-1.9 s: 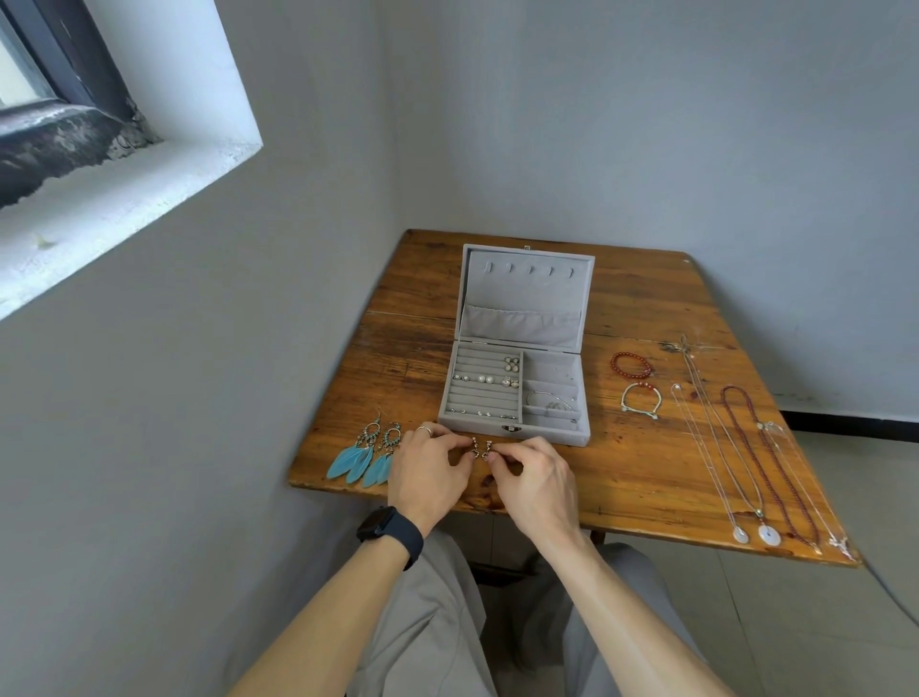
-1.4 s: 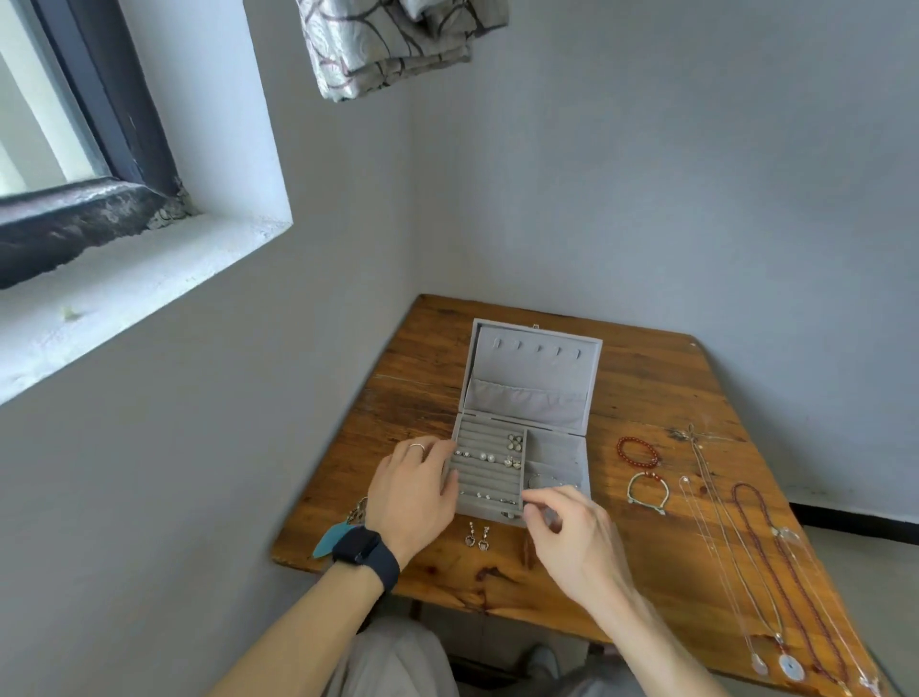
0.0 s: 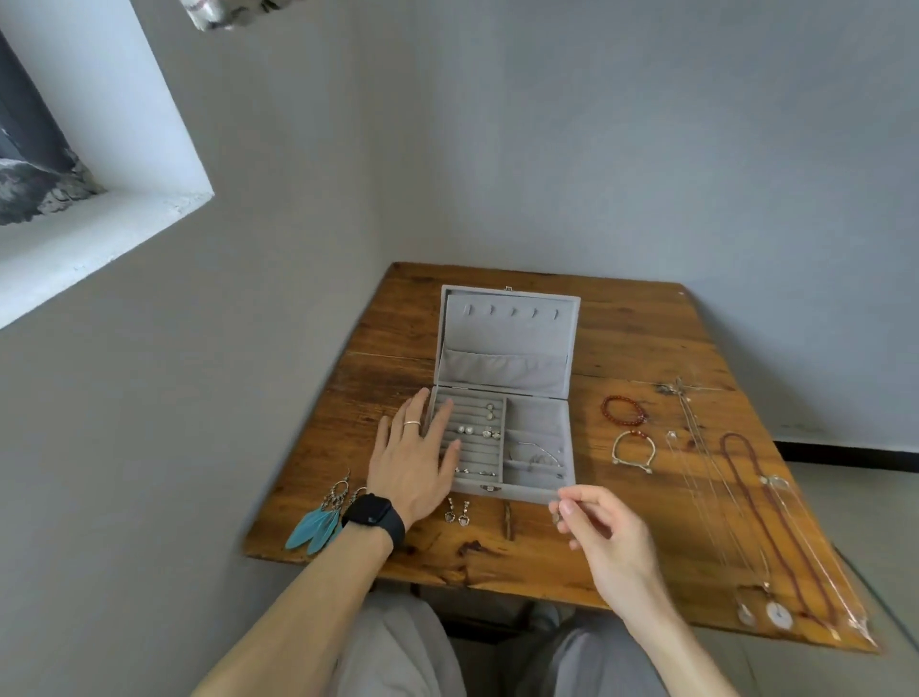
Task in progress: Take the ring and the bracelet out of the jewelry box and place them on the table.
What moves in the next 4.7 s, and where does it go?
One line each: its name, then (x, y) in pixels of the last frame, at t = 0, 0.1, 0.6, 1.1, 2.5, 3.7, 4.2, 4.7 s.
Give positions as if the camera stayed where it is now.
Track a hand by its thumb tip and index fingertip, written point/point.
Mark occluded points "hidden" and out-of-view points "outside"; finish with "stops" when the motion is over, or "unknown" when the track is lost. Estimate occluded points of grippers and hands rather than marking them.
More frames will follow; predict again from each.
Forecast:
pearl drop earring: hidden hidden hidden hidden (533, 559) (521, 528) stops
pearl drop earring: (490, 412) (490, 412) hidden hidden hidden (509, 529) stops
left hand: (456, 438)/(446, 400) (464, 433)/(457, 407) (493, 397)/(486, 395) (487, 398)/(487, 397) (497, 540)/(504, 539) (510, 506)/(520, 500) (503, 503)/(512, 490) (442, 465)/(421, 422)
right hand: (563, 507)/(557, 498) (574, 529)/(566, 516) (577, 527)/(571, 514) (575, 528)/(569, 514) (539, 549)/(532, 536) (526, 509)/(527, 501) (538, 522)/(534, 507) (519, 522)/(508, 502)

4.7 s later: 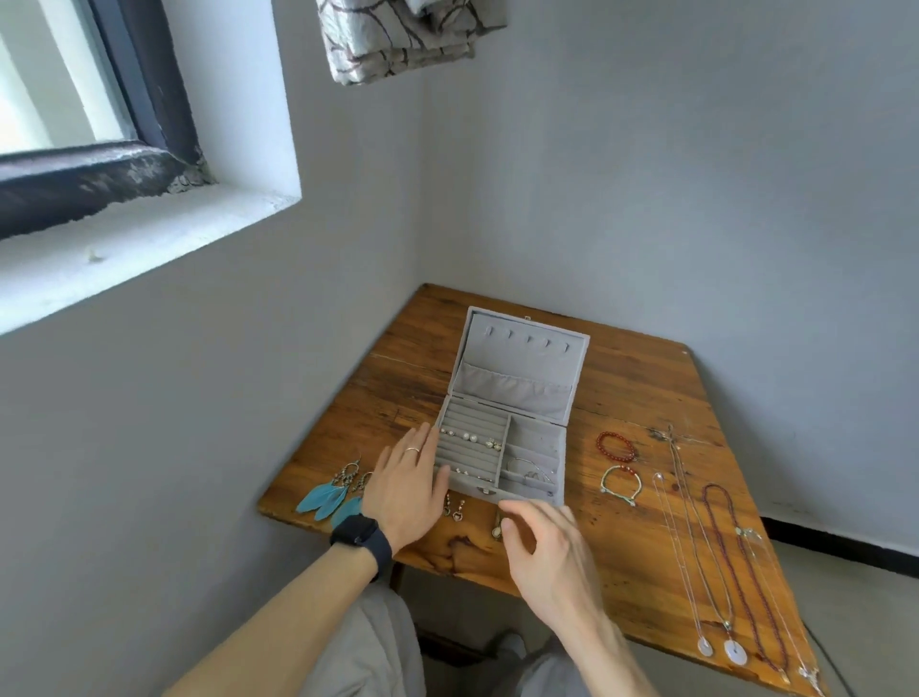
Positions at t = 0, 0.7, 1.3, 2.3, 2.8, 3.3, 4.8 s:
small stud earring: (444, 430) (441, 427) hidden hidden hidden hidden (564, 544)
small stud earring: (451, 433) (451, 433) (451, 433) hidden hidden hidden (547, 538)
left hand: (446, 460)/(433, 420) (441, 461)/(426, 423) (440, 461)/(425, 423) (444, 425)/(447, 419) (448, 428)/(444, 428) (543, 520)/(536, 518) (551, 534)/(546, 527)
right hand: (508, 520)/(501, 502) (446, 425)/(446, 419) (501, 476)/(500, 466) (540, 544)/(544, 535) (542, 544)/(544, 536) (558, 540)/(558, 533) (569, 551)/(571, 540)

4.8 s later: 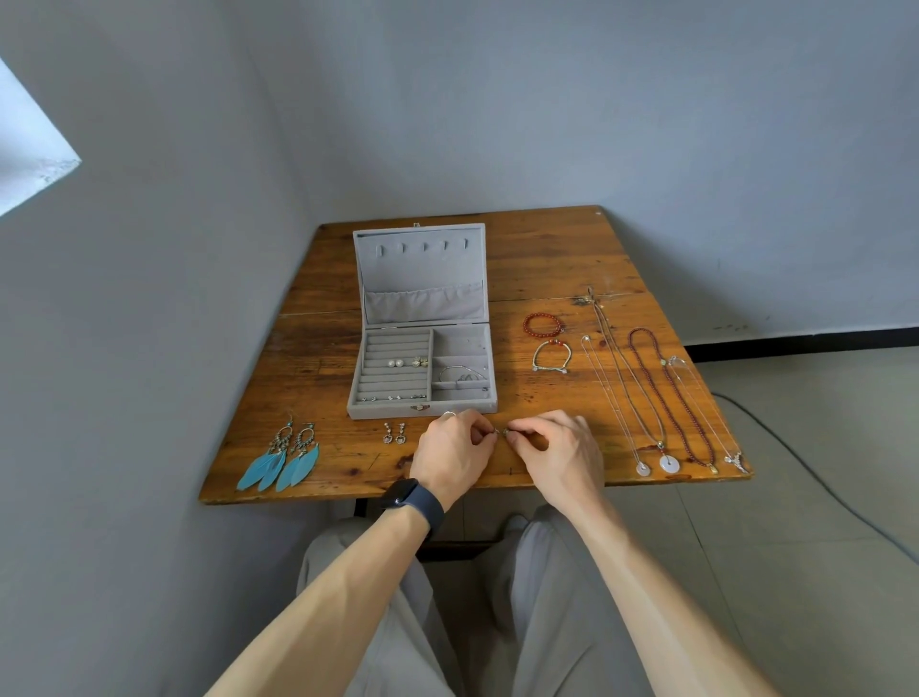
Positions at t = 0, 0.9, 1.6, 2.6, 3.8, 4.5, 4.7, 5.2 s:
large pearl stud earring: (399, 362) (399, 362) (395, 362) (497, 434) (545, 437) stops
large pearl stud earring: (392, 362) (392, 362) hidden hidden hidden (534, 435) stops
left hand: (490, 425)/(487, 421) (376, 421)/(347, 378) (366, 424)/(343, 384) (387, 354)/(389, 349) (534, 421)/(531, 417) (538, 423)/(535, 417) (535, 421)/(535, 416) (477, 415)/(477, 391)
right hand: (512, 435)/(513, 424) (445, 415)/(443, 400) (392, 360)/(397, 353) (498, 445)/(496, 436) (550, 438)/(553, 431) (548, 436)/(554, 419) (547, 437)/(553, 420) (560, 445)/(556, 424)

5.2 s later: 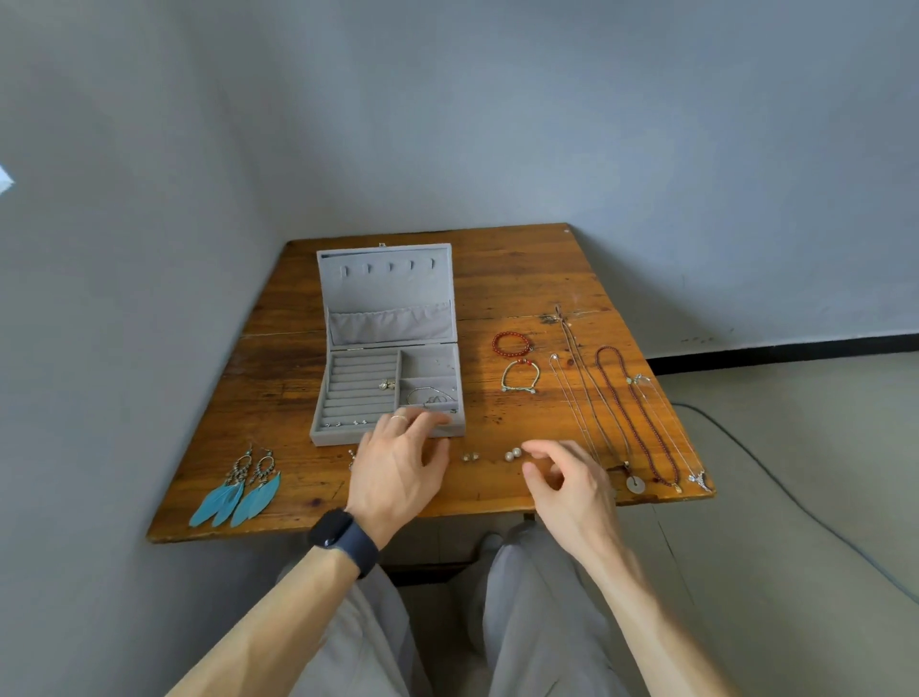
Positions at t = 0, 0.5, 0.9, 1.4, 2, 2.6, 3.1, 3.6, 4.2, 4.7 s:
ornate stud earring: (383, 385) (383, 385) (387, 382) (383, 384) (457, 457) (456, 477) (444, 483) (408, 489) (366, 496) (358, 497)
ornate stud earring: (391, 385) (391, 385) (391, 385) (391, 385) (391, 385) (372, 403) (353, 422) (351, 456) (348, 497) (346, 499)
left hand: (443, 440)/(443, 415) (324, 459)/(297, 413) (323, 461)/(298, 415) (322, 461)/(299, 415) (325, 462)/(299, 412) (379, 376)/(387, 374) (349, 431)/(351, 422) (340, 490)/(343, 477) (347, 501)/(345, 480) (340, 503)/(341, 484)
right hand: (527, 468)/(524, 446) (414, 413)/(410, 397) (389, 382)/(393, 374) (380, 392)/(388, 381) (458, 469)/(461, 460) (456, 479)/(459, 469) (441, 490)/(442, 485) (358, 500)/(357, 489) (365, 505)/(365, 484) (355, 504)/(354, 485)

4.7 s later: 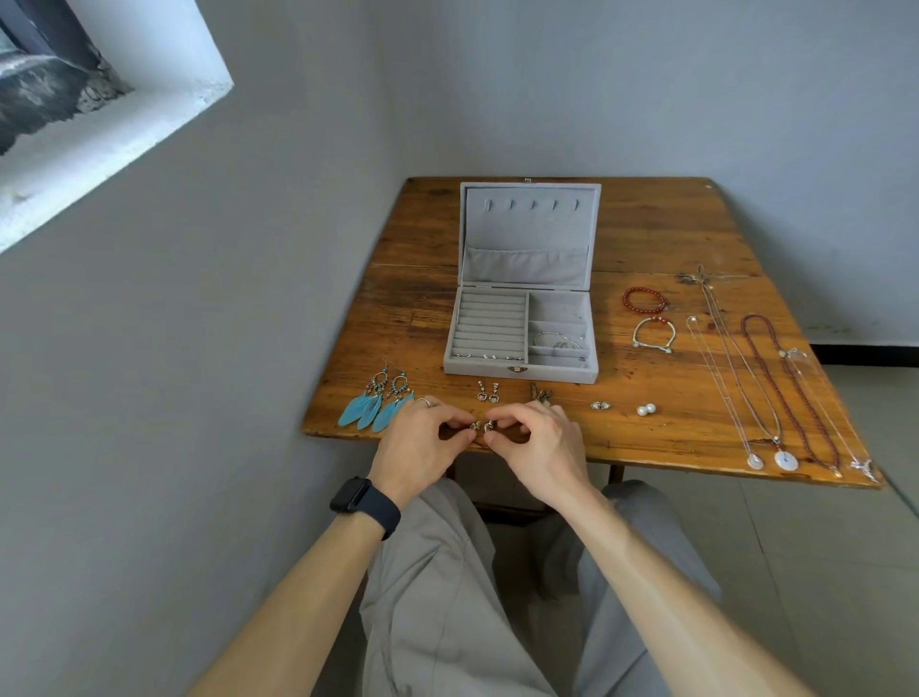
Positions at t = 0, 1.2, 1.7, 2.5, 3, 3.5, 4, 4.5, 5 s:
tiny silver stud earring: (464, 354) hidden (463, 354) (557, 423) (558, 423) (550, 426) (542, 429) stops
tiny silver stud earring: (455, 354) hidden hidden hidden hidden hidden (534, 429) stops
left hand: (472, 428)/(471, 411) (458, 356)/(451, 317) (456, 357)/(448, 319) (463, 351)/(457, 353) (461, 345)/(450, 340) (513, 426)/(510, 423) (523, 435)/(520, 429) (526, 434)/(524, 425) (474, 424)/(468, 395)
right hand: (486, 431)/(486, 414) (477, 349)/(474, 336) (463, 343)/(464, 348) (566, 421)/(562, 424) (563, 419)/(559, 422) (552, 436)/(549, 434) (548, 438)/(545, 431) stops

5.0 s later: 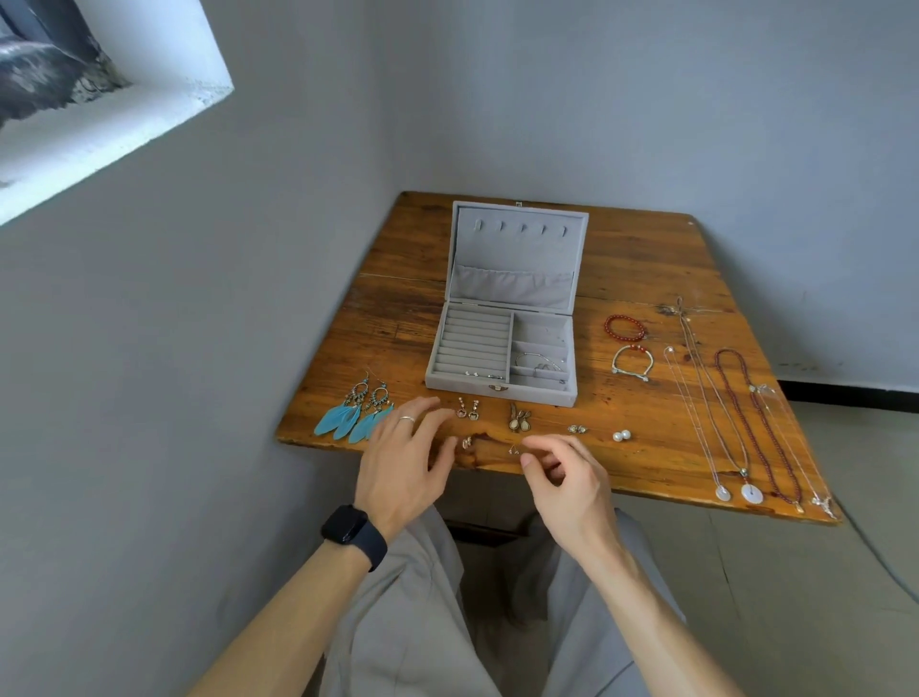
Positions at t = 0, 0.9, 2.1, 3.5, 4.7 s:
small silver earring: (490, 377) hidden hidden hidden (593, 432)
left hand: (452, 440)/(448, 410) (441, 442)/(432, 414) (436, 431)/(445, 422) (466, 350)/(460, 353) (474, 355)/(470, 352)
right hand: (526, 460)/(524, 445) (481, 365)/(474, 364) (478, 363)/(473, 365) (481, 362)/(473, 349) (606, 435)/(602, 435)

